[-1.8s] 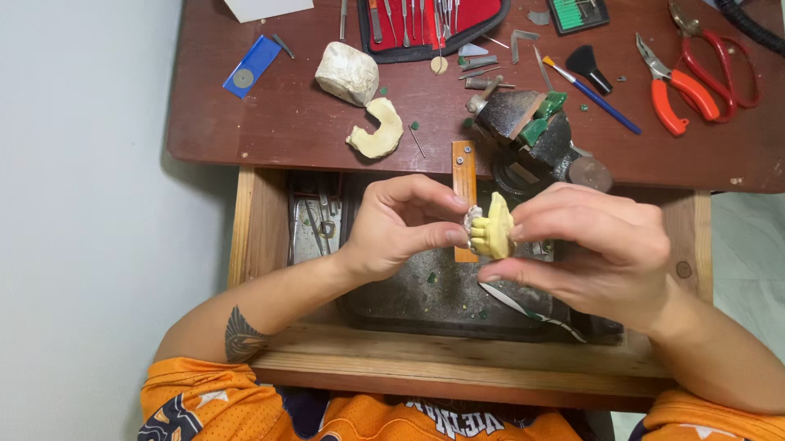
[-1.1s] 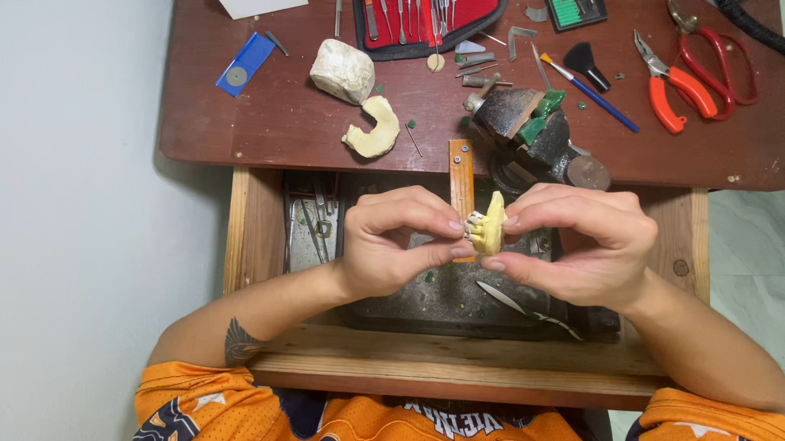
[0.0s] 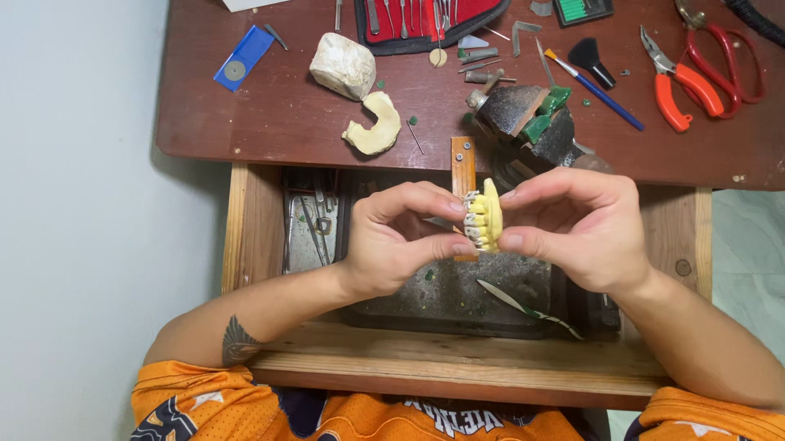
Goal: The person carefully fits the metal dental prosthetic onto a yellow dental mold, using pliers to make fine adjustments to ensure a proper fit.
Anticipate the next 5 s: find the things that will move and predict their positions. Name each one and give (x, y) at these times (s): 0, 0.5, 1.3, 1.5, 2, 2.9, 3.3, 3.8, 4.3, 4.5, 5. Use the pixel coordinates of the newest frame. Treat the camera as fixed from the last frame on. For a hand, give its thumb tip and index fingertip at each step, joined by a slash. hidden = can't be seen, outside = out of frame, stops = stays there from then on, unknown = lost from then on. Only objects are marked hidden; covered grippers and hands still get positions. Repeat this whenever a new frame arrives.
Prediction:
yellow dental mold: (488, 217) (487, 217) (496, 249) (493, 252) (492, 257) (503, 265) (504, 258) (508, 261) (500, 253) (496, 255) (490, 265)
metal dental prosthetic: (471, 218) (467, 222) (473, 244) (474, 249) (478, 265) (478, 264) (478, 262) (479, 264) (480, 257) (479, 262) (479, 274)
left hand: (465, 254)/(456, 217) (463, 252)/(455, 222) (475, 266)/(473, 234) (468, 269)/(476, 230) (467, 272)/(469, 251) (473, 291)/(472, 250) (467, 297)/(472, 225) (472, 293)/(482, 240) (478, 272)/(471, 255) (477, 279)/(473, 256) (470, 284)/(473, 270)
right hand: (505, 246)/(509, 202) (494, 253)/(509, 211) (521, 269)/(503, 234) (505, 279)/(508, 242) (508, 280)/(507, 252) (510, 271)/(518, 230) (518, 247)/(526, 217) (513, 265)/(531, 228) (506, 266)/(510, 239) (517, 264)/(512, 245) (516, 273)/(508, 260)

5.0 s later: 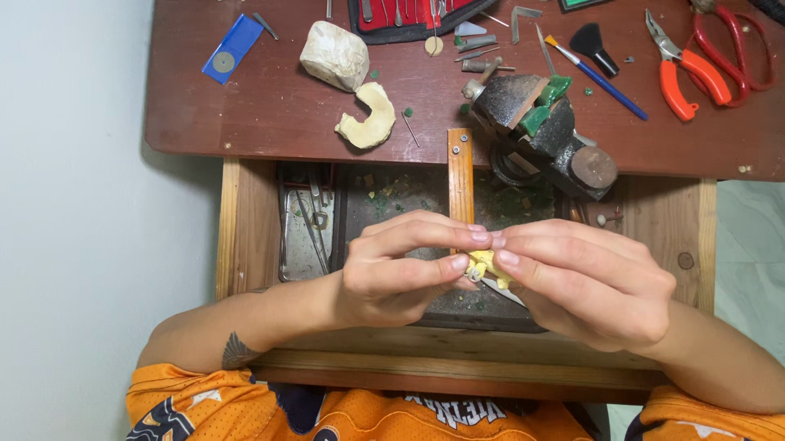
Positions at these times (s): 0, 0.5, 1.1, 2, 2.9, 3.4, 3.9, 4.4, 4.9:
yellow dental mold: (485, 263) (485, 262) (486, 272) (502, 255) (484, 273) (483, 278) (488, 278) (483, 251) (492, 256)
metal dental prosthetic: (473, 273) (474, 270) (477, 279) (497, 278) (482, 286) (482, 289) (486, 289) (489, 266) (489, 269)
left hand: (465, 282)/(467, 269) (467, 281)/(469, 268) (470, 283)/(470, 275) (470, 279)/(475, 240) (472, 285)/(476, 252) (471, 289)/(475, 258) (471, 298)/(479, 263) (472, 263)/(479, 235) (481, 278)/(488, 233)
right hand: (512, 272)/(504, 258) (516, 279)/(498, 261) (508, 289)/(493, 269) (517, 269)/(524, 230) (498, 288)/(491, 247) (497, 293)/(492, 253) (500, 293)/(495, 252) (491, 271)/(492, 236) (506, 274)/(499, 233)

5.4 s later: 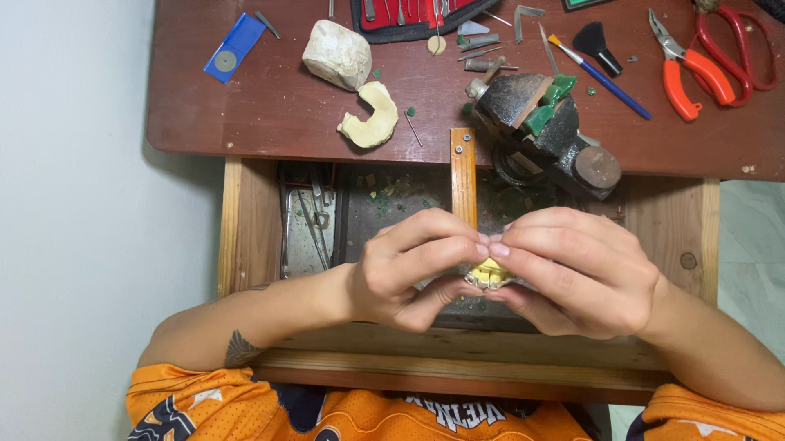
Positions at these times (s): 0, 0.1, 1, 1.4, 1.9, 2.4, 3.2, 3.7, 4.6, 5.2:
yellow dental mold: (489, 271) (488, 271) (483, 274) (487, 280) (489, 260) (485, 265) (490, 260) (488, 275) (493, 287) (490, 293)
metal dental prosthetic: (487, 284) (485, 282) (481, 285) (484, 289) (490, 277) (493, 280) (507, 271) hidden hidden hidden
left hand: (472, 287)/(483, 250) (471, 286)/(481, 250) (469, 286)/(477, 254) (470, 283)/(480, 258) (482, 297)/(485, 241) (484, 285)/(495, 249) (474, 285)/(466, 265) (461, 292)/(465, 281) (473, 299)/(472, 273) (474, 300)/(485, 273)
right hand: (502, 290)/(497, 249) (501, 287)/(496, 250) (496, 292)/(491, 256) (502, 295)/(500, 258) (513, 269)/(509, 244) (505, 271)/(501, 252) (515, 281)/(502, 219) (505, 287)/(498, 255) (501, 313)/(520, 271) (499, 311)/(503, 292)

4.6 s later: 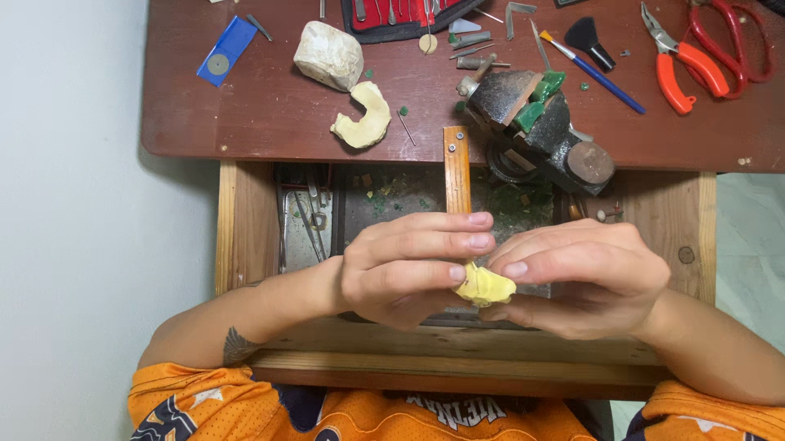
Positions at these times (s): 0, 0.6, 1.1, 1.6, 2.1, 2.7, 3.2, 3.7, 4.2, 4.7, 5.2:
yellow dental mold: (485, 285) (481, 292) (488, 280) (482, 271) (488, 272) (493, 273) (493, 283) (491, 273) (487, 258) (487, 245) (475, 243)
metal dental prosthetic: hidden hidden (472, 290) (483, 287) (488, 281) hidden hidden hidden (480, 275) (484, 264) (489, 253)
left hand: (465, 298)/(462, 272) (466, 298)/(476, 271) (472, 301)/(476, 262) (475, 297)/(475, 256) (479, 289)/(474, 263) (474, 292)/(478, 280) (472, 296)/(473, 286) (482, 295)/(480, 278) (488, 280)/(474, 252) (475, 262)/(469, 253) (471, 271)/(447, 203)
right hand: (494, 312)/(511, 269) (491, 309)/(494, 290) (492, 299)/(505, 275) (500, 296)/(497, 253) (504, 285)/(493, 253) (502, 287)/(491, 269) (517, 293)/(491, 266) (512, 283)/(488, 261) (504, 268)/(493, 239) (497, 266)/(494, 231) (502, 268)/(511, 231)

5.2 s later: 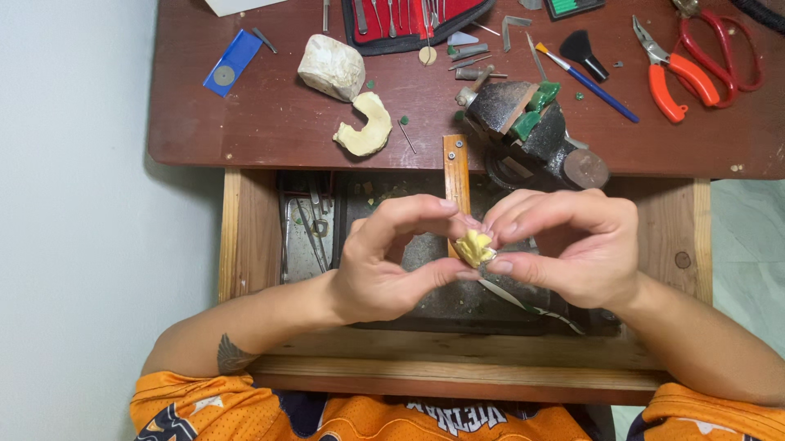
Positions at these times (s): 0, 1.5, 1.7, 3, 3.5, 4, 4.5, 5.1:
yellow dental mold: (473, 247) (471, 283) (466, 250) (446, 220) (443, 219) (451, 218) (457, 227) (454, 227)
metal dental prosthetic: (487, 257) (485, 288) (485, 260) hidden hidden hidden hidden hidden
orange-handled pliers: (665, 69) (665, 69) (665, 69) (665, 69) (656, 73) (712, 129) (658, 255) (566, 251)
left hand: (470, 275)/(446, 208) (481, 305)/(466, 270) (475, 279)/(456, 236) (458, 240)/(463, 201) (456, 238)/(445, 220) (456, 234)/(452, 207) (456, 245)/(450, 226) (450, 239)/(444, 225)
right hand: (499, 272)/(508, 236) (491, 294)/(501, 282) (501, 269)/(495, 240) (651, 98)/(695, 47) (659, 95)/(696, 60) (757, 142)/(762, 169) (684, 276)/(674, 316) (586, 255)/(588, 233)

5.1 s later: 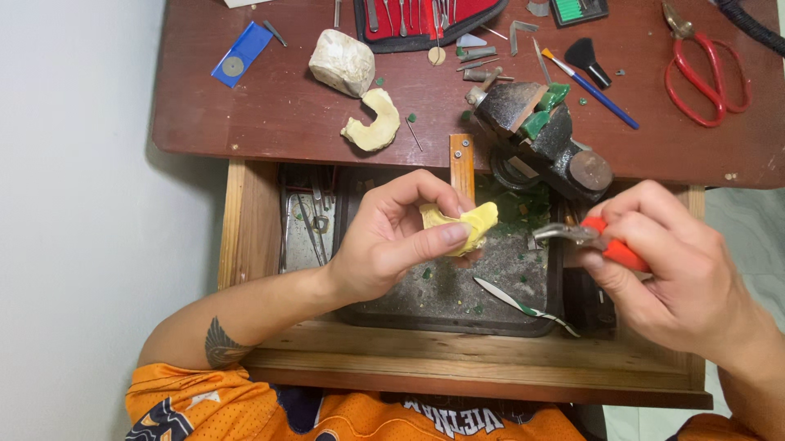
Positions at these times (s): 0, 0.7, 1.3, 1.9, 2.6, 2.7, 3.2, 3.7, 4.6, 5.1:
orange-handled pliers: (595, 238) (568, 227) (568, 230) (570, 237) (554, 232) (553, 232) (553, 229) (550, 224) (549, 226) (544, 221)
left hand: (460, 235)/(454, 221) (470, 235)/(464, 223) (479, 251)/(462, 230) (481, 251)/(464, 233) (479, 253)/(461, 233) (479, 255)/(461, 233) (478, 251)/(457, 231) (469, 230)/(455, 222) (467, 232)/(452, 227) (474, 240)/(456, 228)
right hand: (589, 256)/(591, 235) (566, 253)/(606, 244) (560, 260)/(607, 259) (563, 272)/(603, 263) (555, 257)/(591, 258) (556, 256)/(590, 257) (549, 248)/(588, 254) (557, 251)/(579, 242) (553, 258)/(600, 253) (547, 247)/(594, 241)

